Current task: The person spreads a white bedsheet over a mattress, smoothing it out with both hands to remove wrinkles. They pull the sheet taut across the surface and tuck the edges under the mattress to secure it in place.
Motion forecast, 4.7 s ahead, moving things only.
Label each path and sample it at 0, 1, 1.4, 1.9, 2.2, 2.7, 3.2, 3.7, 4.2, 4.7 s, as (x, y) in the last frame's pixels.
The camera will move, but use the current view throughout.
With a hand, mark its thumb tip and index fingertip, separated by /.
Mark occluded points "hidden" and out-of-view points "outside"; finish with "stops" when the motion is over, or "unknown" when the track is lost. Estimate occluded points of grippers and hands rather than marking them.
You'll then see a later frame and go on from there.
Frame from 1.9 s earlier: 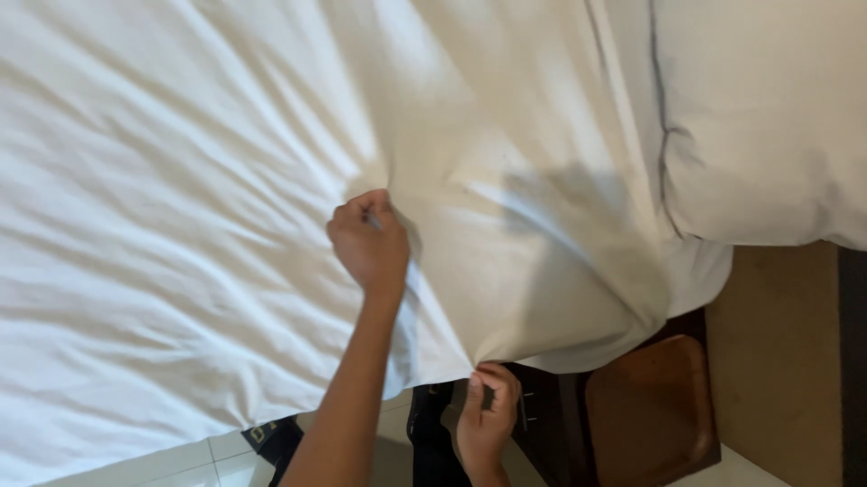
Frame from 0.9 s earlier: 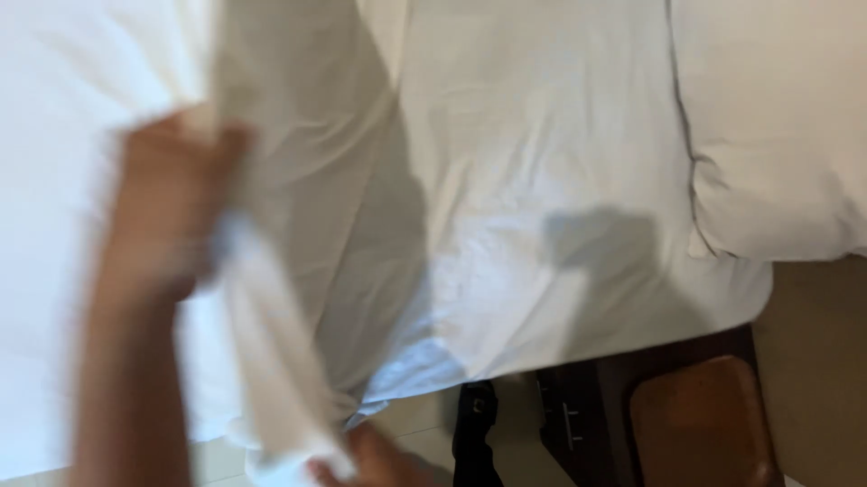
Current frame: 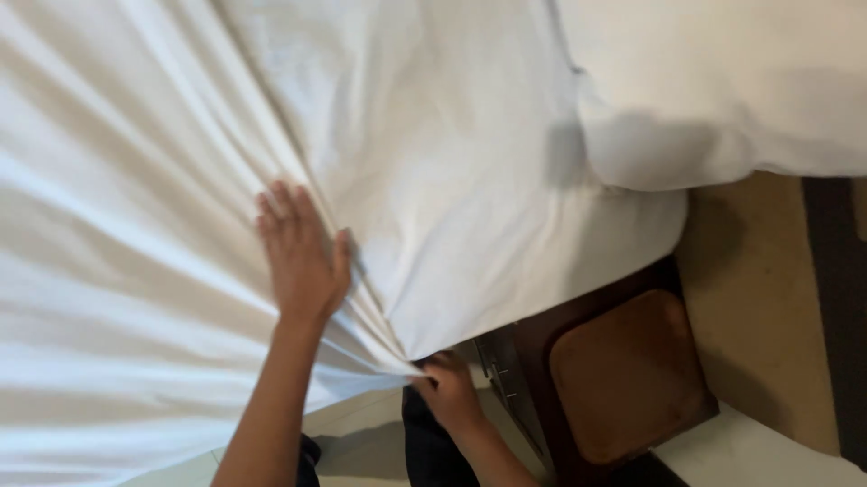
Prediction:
white bedsheet: (176, 257) outside outside outside outside (8, 166) (69, 179) (83, 206) outside outside
left hand: (343, 228)/(295, 187) (38, 405)/outside outside outside outside outside outside (29, 415)/outside outside outside
right hand: (404, 381)/(407, 381) (86, 417)/(62, 363) (22, 333)/(30, 275) (44, 328)/(66, 270) (43, 335)/(66, 275) (96, 346)/(116, 291) (176, 355)/(179, 307) (175, 353)/(190, 304) (81, 361)/(78, 294) outside

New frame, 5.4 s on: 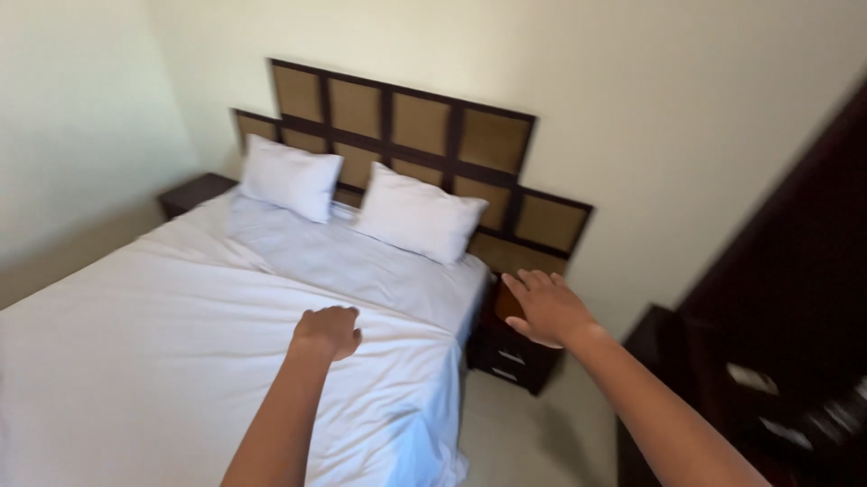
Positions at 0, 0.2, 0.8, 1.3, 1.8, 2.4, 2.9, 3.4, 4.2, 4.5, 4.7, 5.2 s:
left hand: (356, 336)/(348, 328) (422, 349)/(419, 319) outside/(542, 447) outside outside outside outside outside outside outside outside outside
right hand: (512, 322)/(512, 277) (545, 386)/(548, 328) outside outside outside unknown

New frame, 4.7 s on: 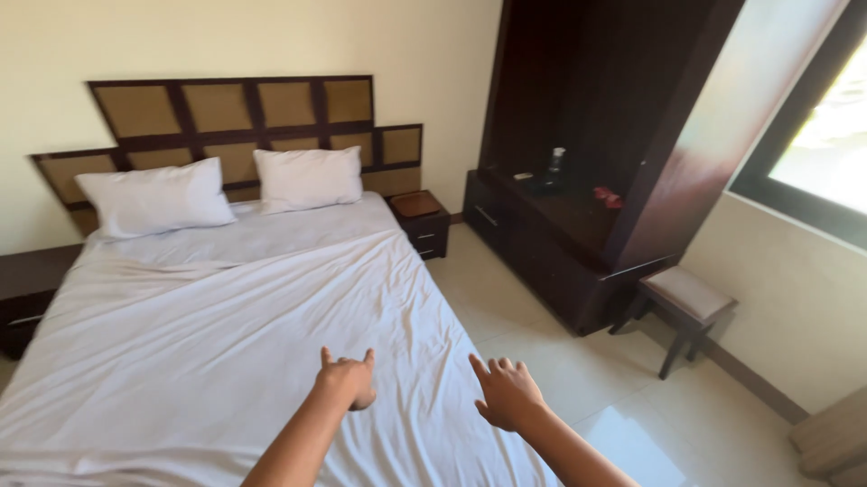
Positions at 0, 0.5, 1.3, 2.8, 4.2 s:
left hand: (366, 390)/(366, 348) (350, 416)/(355, 357) (270, 421)/(297, 369) outside/(90, 430) outside
right hand: (475, 404)/(472, 354) (487, 410)/(483, 357) (353, 468)/(366, 405) outside/(215, 473) outside/(18, 407)

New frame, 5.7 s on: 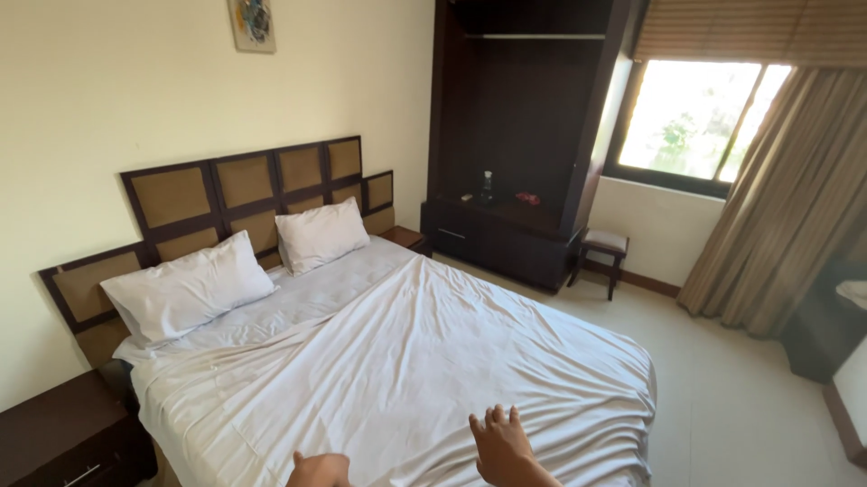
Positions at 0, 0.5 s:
left hand: (363, 480)/(353, 449) (389, 414)/(394, 394)
right hand: (479, 461)/(476, 416) (453, 415)/(464, 376)

